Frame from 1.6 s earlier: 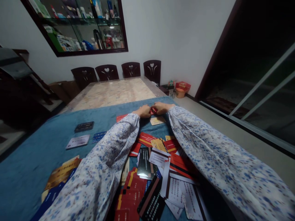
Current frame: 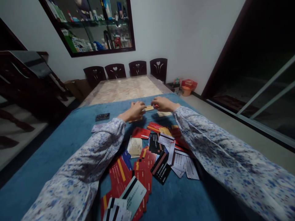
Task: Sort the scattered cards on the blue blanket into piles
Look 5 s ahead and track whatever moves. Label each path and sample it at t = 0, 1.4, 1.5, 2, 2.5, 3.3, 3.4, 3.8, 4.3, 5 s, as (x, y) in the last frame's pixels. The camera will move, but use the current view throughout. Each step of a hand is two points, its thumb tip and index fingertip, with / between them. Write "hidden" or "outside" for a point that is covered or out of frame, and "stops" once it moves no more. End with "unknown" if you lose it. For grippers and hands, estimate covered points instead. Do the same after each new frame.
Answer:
red card with gold print: (142, 133) (142, 133) (142, 133) (141, 134) (141, 136) (140, 135) (140, 135) (139, 130) (138, 128) (138, 126)
left hand: (144, 112)/(146, 111) (137, 137)/(141, 135) (137, 137)/(140, 136) (136, 138)/(137, 140) (135, 140)/(135, 143) (134, 139)/(138, 138) (134, 137)/(138, 137) (134, 131)/(134, 135) (131, 129)/(137, 130) (133, 130)/(138, 122)
right hand: (155, 108)/(151, 107) (143, 139)/(145, 135) (143, 138)/(145, 135) (145, 138)/(145, 138) (145, 139)/(146, 140) (145, 137)/(144, 137) (145, 135)/(144, 135) (147, 128)/(143, 128) (146, 126)/(143, 123) (146, 129)/(141, 121)

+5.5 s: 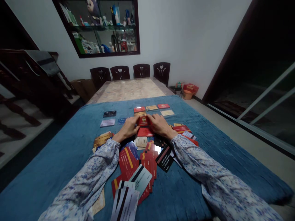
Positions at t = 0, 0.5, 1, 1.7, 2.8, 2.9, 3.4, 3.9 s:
red card with gold print: (143, 121) (145, 121) (151, 117) (162, 104) stops
left hand: (138, 126)/(142, 117) (139, 127)/(142, 117) (146, 123)/(147, 117) (156, 109)/(156, 107) (159, 109)/(159, 108) stops
right hand: (151, 124)/(146, 115) (150, 124)/(147, 117) (153, 122)/(154, 116) (166, 107)/(165, 107) (168, 107)/(165, 106) stops

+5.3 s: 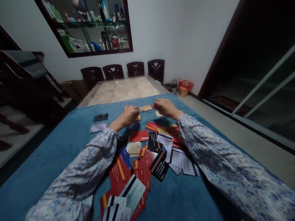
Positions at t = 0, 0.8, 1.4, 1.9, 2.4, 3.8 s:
red card with gold print: (139, 136) (140, 134) (138, 135) (138, 135) (137, 133) (136, 126)
left hand: (138, 114)/(138, 119) (134, 136)/(137, 138) (132, 139)/(133, 141) (134, 138)/(135, 139) (130, 133)/(134, 136) (132, 131)/(134, 124)
right hand: (155, 106)/(155, 108) (144, 133)/(143, 132) (142, 139)/(143, 136) (144, 138)/(141, 135) (143, 130)/(141, 133) (143, 127)/(140, 123)

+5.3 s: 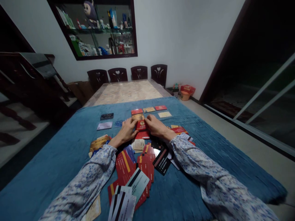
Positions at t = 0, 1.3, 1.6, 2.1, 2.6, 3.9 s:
red card with gold print: (141, 125) (156, 115) (160, 110) (160, 106) stops
left hand: (137, 130)/(139, 122) (151, 120)/(151, 117) (154, 115)/(155, 113) (157, 110)/(157, 108) (157, 110)/(157, 109) (156, 110)/(158, 107)
right hand: (149, 128)/(144, 122) (162, 116)/(160, 116) (165, 112)/(163, 113) (165, 108)/(163, 107) stops

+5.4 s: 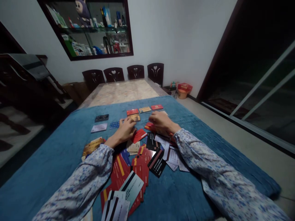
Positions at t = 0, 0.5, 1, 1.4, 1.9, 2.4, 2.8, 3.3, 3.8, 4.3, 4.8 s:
red card with gold print: (140, 135) (139, 134) (139, 136) (138, 136) (139, 136) (137, 134) (136, 132) (135, 128) (135, 127) stops
left hand: (135, 129)/(137, 127) (135, 138)/(136, 137) (138, 140)/(134, 141) (139, 143)/(136, 141) (137, 141)/(137, 142) (135, 137)/(137, 139) (130, 133)/(133, 136) (127, 132)/(133, 128) (128, 134)/(132, 128) (128, 131)/(132, 127) (131, 133)/(134, 121)
right hand: (152, 122)/(150, 122) (143, 133)/(140, 131) (144, 137)/(140, 136) (143, 138)/(137, 135) (143, 137)/(137, 136) (140, 134)/(138, 134) (142, 129)/(140, 131) (143, 128)/(139, 126) (144, 130)/(137, 126) (144, 130)/(134, 124) (143, 127)/(135, 121)

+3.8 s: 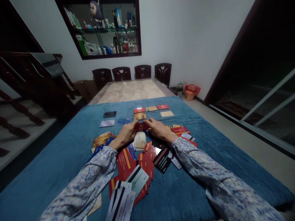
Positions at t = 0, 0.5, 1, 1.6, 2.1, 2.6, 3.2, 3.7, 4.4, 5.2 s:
red card with gold print: (141, 125) (141, 125) (141, 123) (149, 120) (156, 111) (161, 106) stops
left hand: (134, 130)/(138, 125) (135, 128)/(138, 124) (137, 130)/(140, 119) (143, 126)/(146, 118) (153, 117)/(154, 112) (156, 110)/(157, 109) (159, 108)/(159, 107) (159, 109)/(159, 109) (158, 110)/(160, 109) (159, 109)/(160, 107)
right hand: (150, 128)/(143, 124) (149, 128)/(140, 121) (149, 125)/(142, 119) (152, 124)/(150, 119) (164, 114)/(159, 110) (167, 108)/(165, 109) (166, 107)/(165, 105) (167, 107)/(165, 106) (168, 108)/(163, 107) (168, 108)/(163, 104)

